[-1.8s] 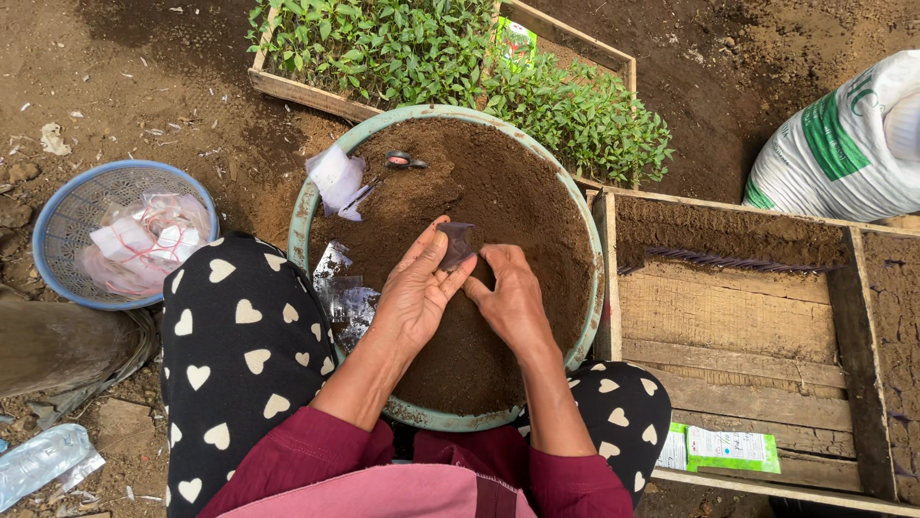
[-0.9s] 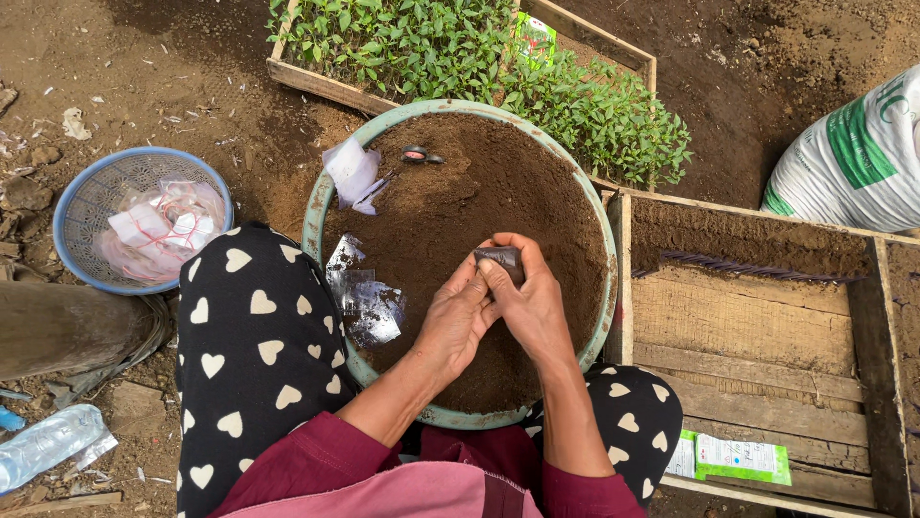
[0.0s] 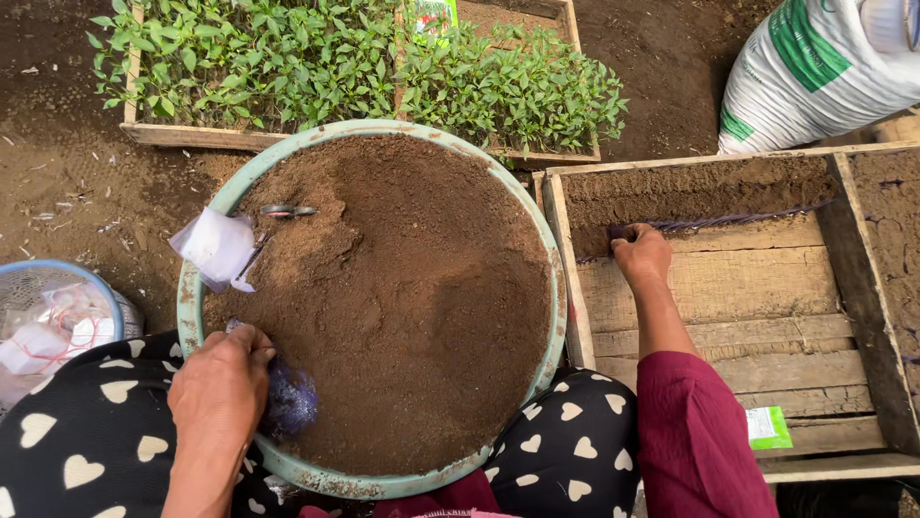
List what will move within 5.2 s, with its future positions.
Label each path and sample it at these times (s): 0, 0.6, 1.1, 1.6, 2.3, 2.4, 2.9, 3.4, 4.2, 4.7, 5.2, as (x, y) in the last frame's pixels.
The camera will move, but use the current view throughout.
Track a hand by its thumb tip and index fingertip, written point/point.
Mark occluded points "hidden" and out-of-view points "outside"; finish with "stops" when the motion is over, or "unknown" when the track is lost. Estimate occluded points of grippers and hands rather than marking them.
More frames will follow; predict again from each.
small plastic seedling bag: (247, 337) (350, 308) (374, 324) (374, 325) (382, 318) (390, 320) (391, 315) (380, 315) (400, 313) (389, 316) (361, 297)
left hand: (268, 349)/(266, 353) (331, 313)/(327, 294) (362, 329)/(366, 322) (342, 334)/(335, 308) (376, 321)/(388, 313) (380, 317)/(392, 312) (375, 319)/(386, 316) (366, 327)/(371, 335) (340, 306)/(353, 279) (360, 302)/(379, 284) (333, 294)/(340, 269)
right hand: (616, 240)/(624, 233) (606, 233)/(621, 230) (404, 300)/(382, 275) (388, 334)/(406, 343) (465, 265)/(463, 268) (497, 271)/(503, 277) (464, 248)/(453, 255) (414, 201)/(414, 206) (417, 295)/(405, 293) (395, 298)/(385, 293) (396, 301)/(386, 282)

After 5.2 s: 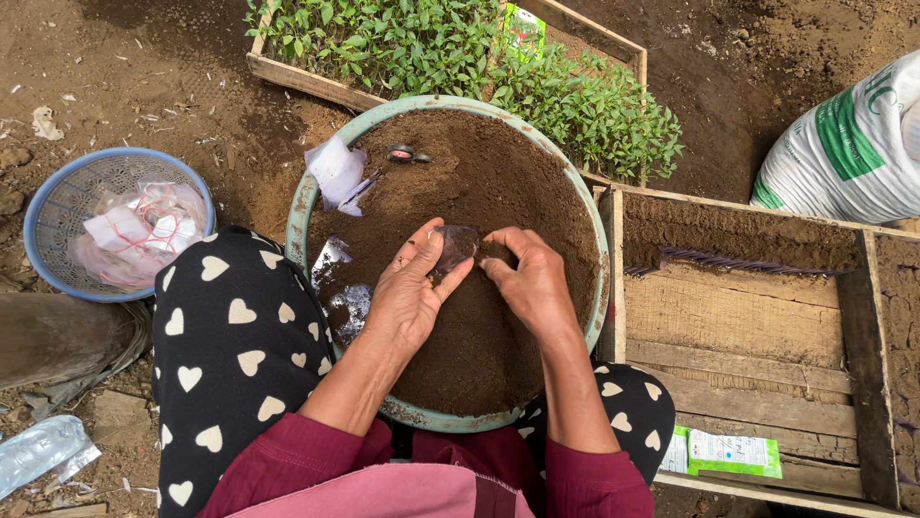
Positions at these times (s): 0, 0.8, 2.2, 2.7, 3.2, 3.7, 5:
small plastic seedling bag: (456, 249) (479, 256) (663, 260) (666, 256) hidden hidden hidden
small plastic seedling bag: hidden hidden (394, 264) (418, 246) (451, 259) (453, 257) (465, 283)
small purple plastic seedling bag: hidden hidden (409, 267) (418, 263) (438, 281) hidden (383, 278)
left hand: (439, 239)/(440, 222) (469, 258)/(470, 238) (384, 252)/(385, 239) (408, 244)/(411, 244) (443, 251)/(434, 258) (431, 261)/(421, 247) (465, 263)/(471, 261)
right hand: (488, 259)/(483, 240) (468, 248)/(482, 222) (659, 269)/(661, 278) (654, 256)/(665, 261) (494, 240)/(480, 242) (461, 265)/(476, 283) (481, 285)/(482, 291)

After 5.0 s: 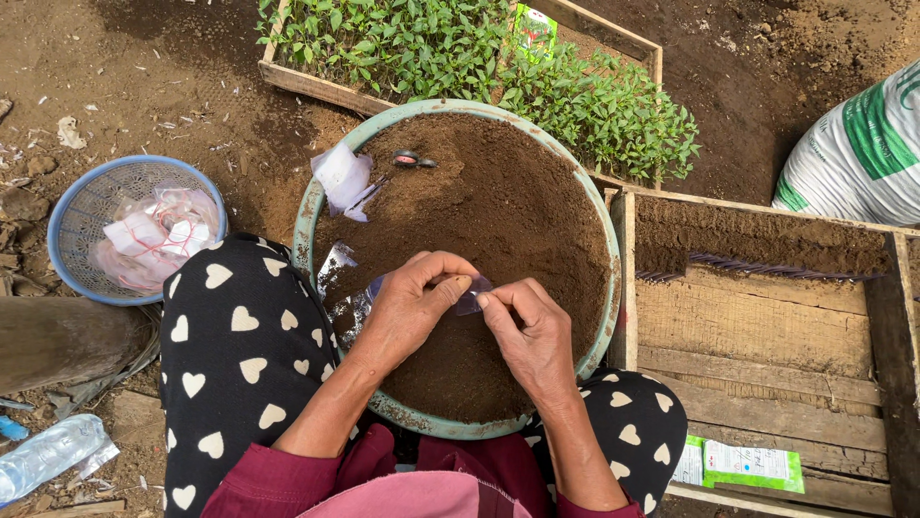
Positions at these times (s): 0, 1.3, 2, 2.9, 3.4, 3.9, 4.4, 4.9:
small plastic seedling bag: (469, 294) (490, 285) (489, 273) (498, 283) (498, 283) (465, 254) stops
left hand: (469, 273)/(475, 271) (485, 276)/(484, 274) (476, 280)/(476, 284) (467, 254)/(473, 237) (469, 259)/(485, 258) (444, 244)/(453, 228) (445, 245)/(452, 230) (453, 247)/(454, 230)
right hand: (485, 295)/(486, 302) (518, 272)/(529, 271) (554, 174)/(550, 171) (518, 269)/(507, 264) (513, 266)/(508, 260) (498, 253)/(503, 215) (491, 247)/(487, 225) (508, 249)/(493, 222)

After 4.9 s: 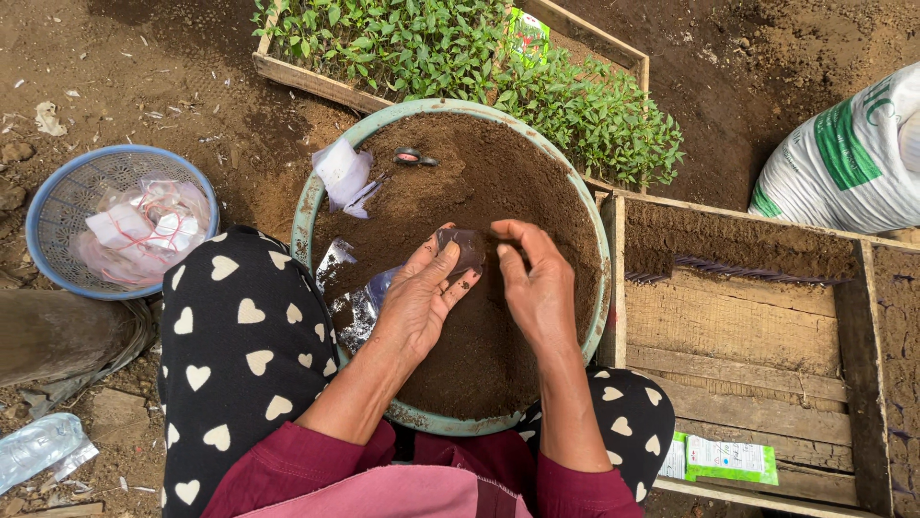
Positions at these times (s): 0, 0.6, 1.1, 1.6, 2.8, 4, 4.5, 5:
small plastic seedling bag: (461, 252) (492, 265) (606, 276) (681, 269) hidden hidden hidden hidden
small purple plastic seedling bag: (381, 286) (381, 286) (417, 290) (431, 271) (456, 278) (392, 218) (450, 254) (521, 298)
left hand: (453, 246)/(453, 229) (481, 268)/(484, 246) (398, 283)/(393, 250) (406, 277)/(397, 272) (442, 273)/(449, 264) (384, 220)/(389, 210) (444, 242)/(448, 234) (505, 284)/(507, 278)
right hand: (508, 248)/(494, 221) (492, 251)/(500, 233) (602, 271)/(611, 258) (673, 276)/(683, 271) (475, 266)/(462, 262) (412, 220)/(419, 199) (570, 233)/(564, 227) (526, 269)/(525, 272)

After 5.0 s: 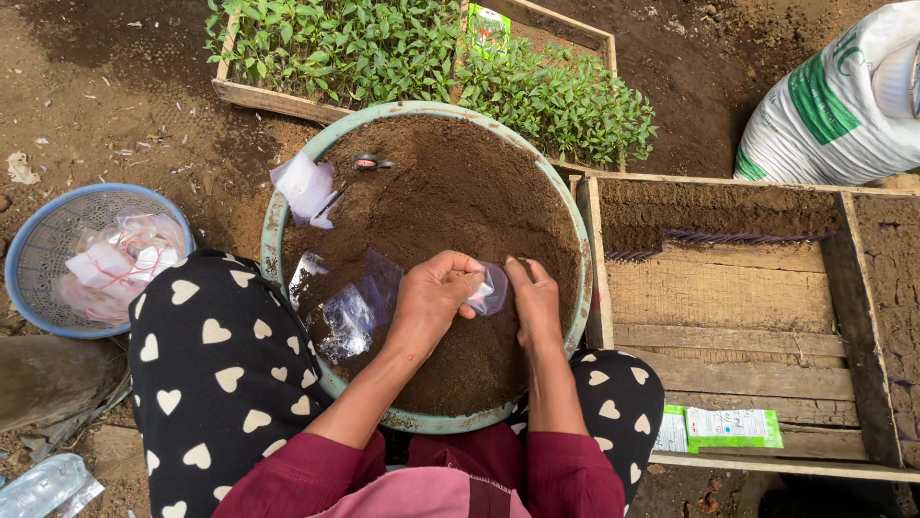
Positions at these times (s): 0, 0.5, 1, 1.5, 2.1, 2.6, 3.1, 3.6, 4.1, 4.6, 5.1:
small purple plastic seedling bag: (487, 288) (480, 290) (472, 293) (471, 281) (457, 258) (445, 255) (455, 264) (550, 268) (680, 248) (675, 244) hidden
small plastic seedling bag: (381, 279) (381, 279) (381, 279) (381, 279) (381, 279) (381, 279) (381, 279) (380, 281) (380, 282) (426, 249) (465, 258)
left hand: (481, 277)/(482, 271) (471, 280)/(469, 287) (462, 285)/(458, 284) (460, 283)/(457, 257) (438, 252)/(442, 232) (429, 250)/(435, 237) (445, 258)/(448, 242) (395, 252)/(405, 231) (378, 271)/(360, 277) (412, 256)/(410, 243) (449, 261)/(451, 259)
right hand: (506, 261)/(506, 263) (533, 183)/(523, 174) (517, 201)/(512, 208) (482, 281)/(475, 274) (494, 238)/(482, 213) (475, 257)/(470, 237) (483, 243)/(483, 223) (544, 264)/(548, 247) (678, 254)/(684, 246) (669, 243)/(666, 247) (525, 227)/(507, 212)

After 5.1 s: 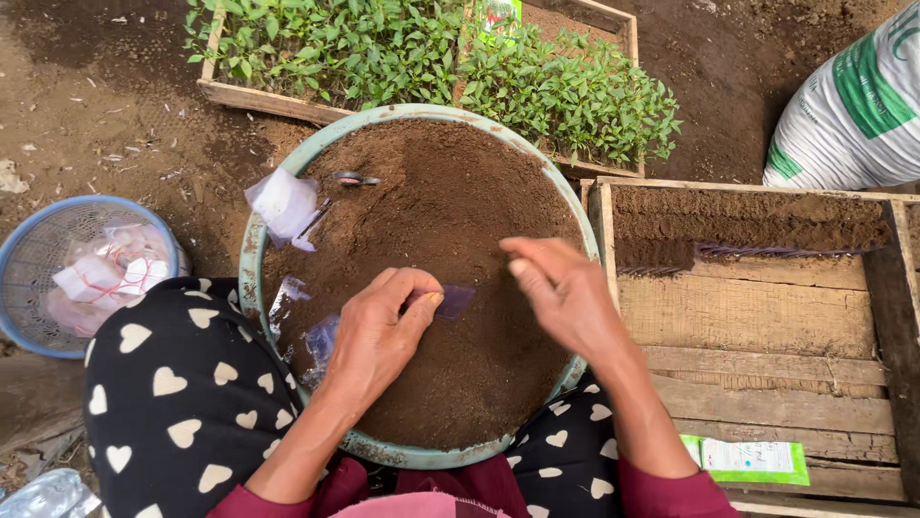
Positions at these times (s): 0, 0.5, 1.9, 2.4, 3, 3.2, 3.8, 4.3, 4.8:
small plastic seedling bag: (450, 301) (446, 313) (449, 304) (440, 324) (442, 316) (455, 314) (436, 314) (417, 282) (421, 284)
left hand: (435, 298)/(438, 294) (420, 311)/(410, 287) (435, 302)/(447, 297) (426, 305)/(430, 310) (429, 316)/(432, 294) (406, 285)/(421, 264) (430, 290)/(444, 272) (402, 270)/(407, 246) (408, 272)/(418, 251)
right hand: (520, 259)/(501, 240) (450, 317)/(473, 329) (501, 205)/(496, 202) (486, 210)/(478, 213) (460, 308)/(454, 300) (476, 290)/(464, 288) (447, 300)/(452, 271) (445, 303)/(443, 279) (445, 279)/(426, 257)

